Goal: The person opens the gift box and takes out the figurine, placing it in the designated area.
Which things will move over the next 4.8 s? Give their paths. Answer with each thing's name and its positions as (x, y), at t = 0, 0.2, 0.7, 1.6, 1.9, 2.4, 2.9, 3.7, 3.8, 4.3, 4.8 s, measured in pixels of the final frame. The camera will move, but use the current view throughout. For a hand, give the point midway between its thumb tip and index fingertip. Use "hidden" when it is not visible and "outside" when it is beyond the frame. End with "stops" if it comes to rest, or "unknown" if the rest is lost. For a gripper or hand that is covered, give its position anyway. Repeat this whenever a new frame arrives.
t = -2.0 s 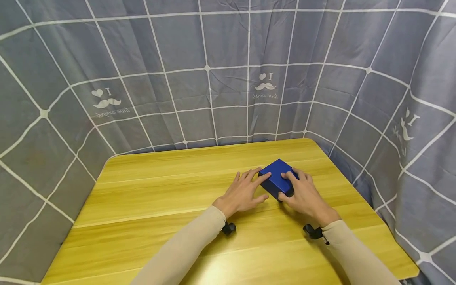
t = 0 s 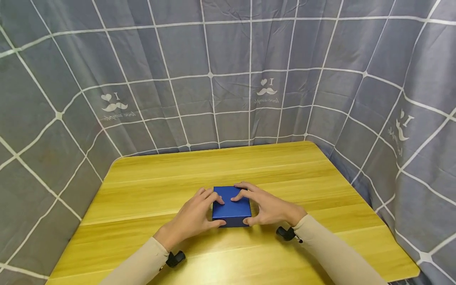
blue gift box lid: (232, 203) (227, 206) (226, 207) (226, 207) (227, 205) (227, 203) (226, 202) (224, 193) (223, 192) (212, 184) (197, 176)
left hand: (222, 214) (217, 217) (213, 214) (214, 213) (215, 212) (215, 210) (215, 209) (211, 198) (210, 196) (198, 180) (180, 170)
right hand: (235, 213) (230, 215) (232, 210) (232, 208) (233, 207) (233, 205) (233, 204) (230, 194) (229, 191) (221, 178) (209, 171)

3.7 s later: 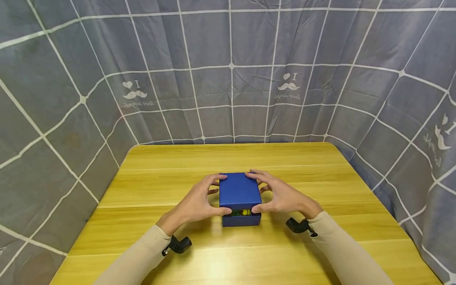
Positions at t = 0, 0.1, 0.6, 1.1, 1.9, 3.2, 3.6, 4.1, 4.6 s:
blue gift box lid: (239, 190) (238, 189) (228, 180) (212, 170) (197, 168) (194, 174) stops
left hand: (226, 194) (225, 192) (214, 175) (196, 163) (184, 165) (183, 177) (204, 180) (230, 194) (231, 204)
right hand: (246, 192) (245, 189) (237, 175) (225, 166) (209, 169) (206, 178) (216, 181) (235, 201) (241, 218)

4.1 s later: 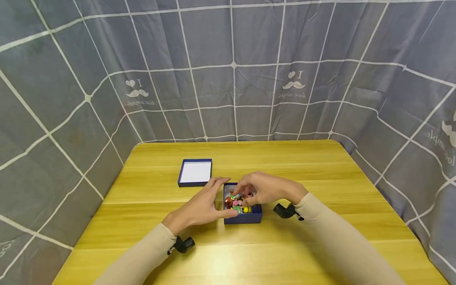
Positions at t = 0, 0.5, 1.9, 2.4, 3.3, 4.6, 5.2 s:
small yellow and blue figurine: (248, 210) (247, 216) (248, 206) (245, 201) (244, 197) (249, 188) (254, 178)
left hand: (231, 195) (231, 204) (234, 199) stops
right hand: (236, 201) (241, 219) (241, 206) (239, 200) (238, 196) (241, 193) (247, 182)

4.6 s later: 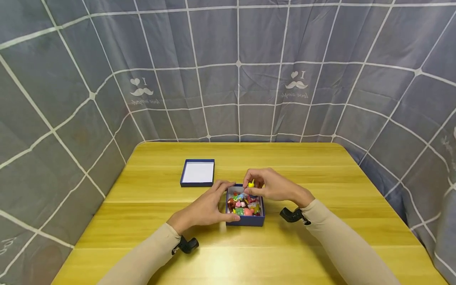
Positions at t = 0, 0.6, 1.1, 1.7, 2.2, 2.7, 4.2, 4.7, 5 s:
small yellow and blue figurine: (250, 187) (255, 177) (261, 176) (267, 170) (270, 171) (270, 171) (273, 173) stops
right hand: (242, 191) (248, 181) (257, 174) (264, 170) (267, 169) (267, 169) (269, 173) (264, 178) (257, 187)

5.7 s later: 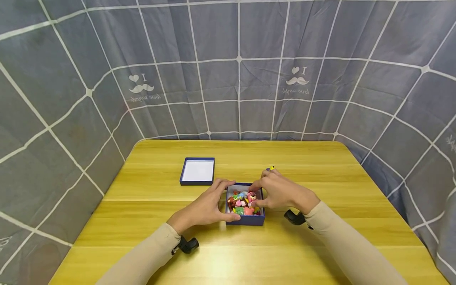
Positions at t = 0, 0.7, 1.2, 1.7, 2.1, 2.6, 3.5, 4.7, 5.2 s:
pink and white bear figurine: (253, 199) (252, 200) (251, 200) (251, 202) (252, 202) (253, 202) (254, 199) (254, 194) (257, 190)
right hand: (249, 200) (248, 200) (246, 200) (245, 202) (246, 203) (247, 202) (247, 200) (247, 193) (250, 190)

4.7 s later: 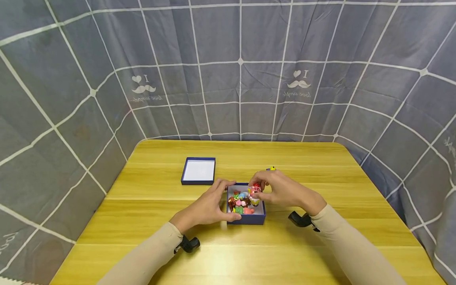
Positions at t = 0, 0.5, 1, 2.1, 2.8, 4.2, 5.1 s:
pink and white bear figurine: (255, 194) (257, 190) (260, 188) (268, 176) (279, 178) (286, 168) (286, 169)
right hand: (248, 194) (251, 191) (254, 188) (264, 175) (275, 176) (284, 166) (283, 167)

